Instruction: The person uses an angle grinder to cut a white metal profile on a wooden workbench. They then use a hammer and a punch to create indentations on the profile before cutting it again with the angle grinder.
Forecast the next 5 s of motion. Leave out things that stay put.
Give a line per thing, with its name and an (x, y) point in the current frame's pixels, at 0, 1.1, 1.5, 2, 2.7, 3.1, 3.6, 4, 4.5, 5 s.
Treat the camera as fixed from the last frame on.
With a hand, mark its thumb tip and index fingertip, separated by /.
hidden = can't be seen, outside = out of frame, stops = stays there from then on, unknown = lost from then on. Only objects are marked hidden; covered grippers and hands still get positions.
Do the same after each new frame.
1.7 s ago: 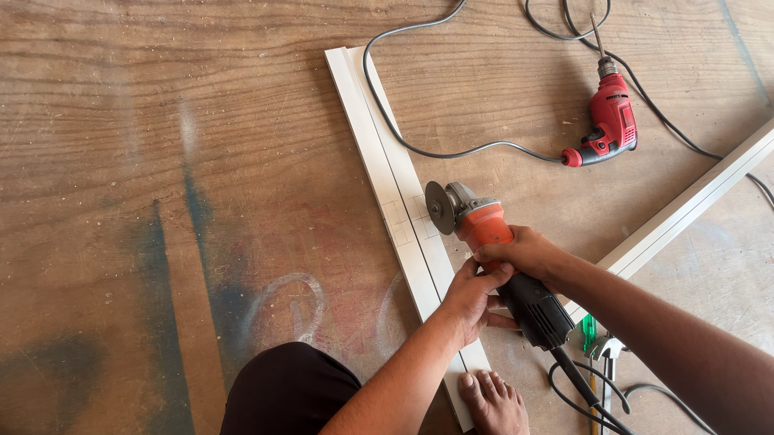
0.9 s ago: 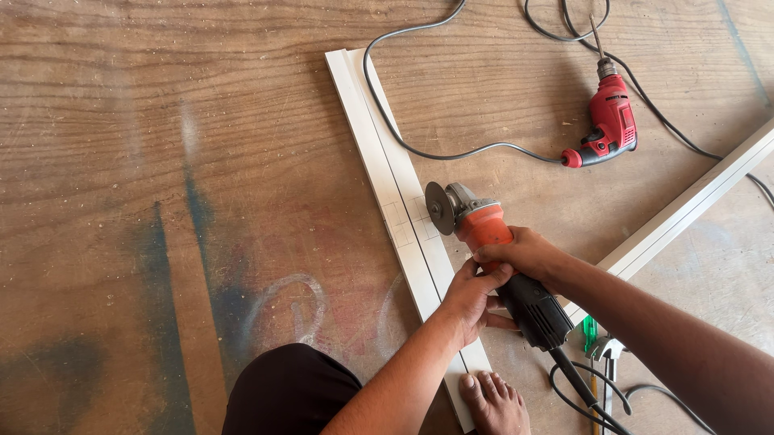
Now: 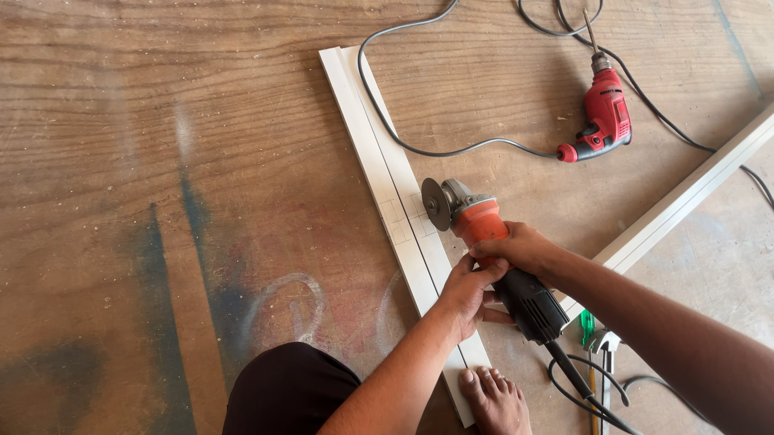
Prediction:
right hand: (473, 392)/(462, 368) (474, 390)/(460, 369) (474, 391)/(462, 370) (469, 376)/(468, 348) (471, 245)/(477, 240) (470, 246)/(476, 239) (472, 247)/(476, 242) (472, 249)/(476, 243) (473, 251)/(479, 246) (475, 257)/(481, 251)

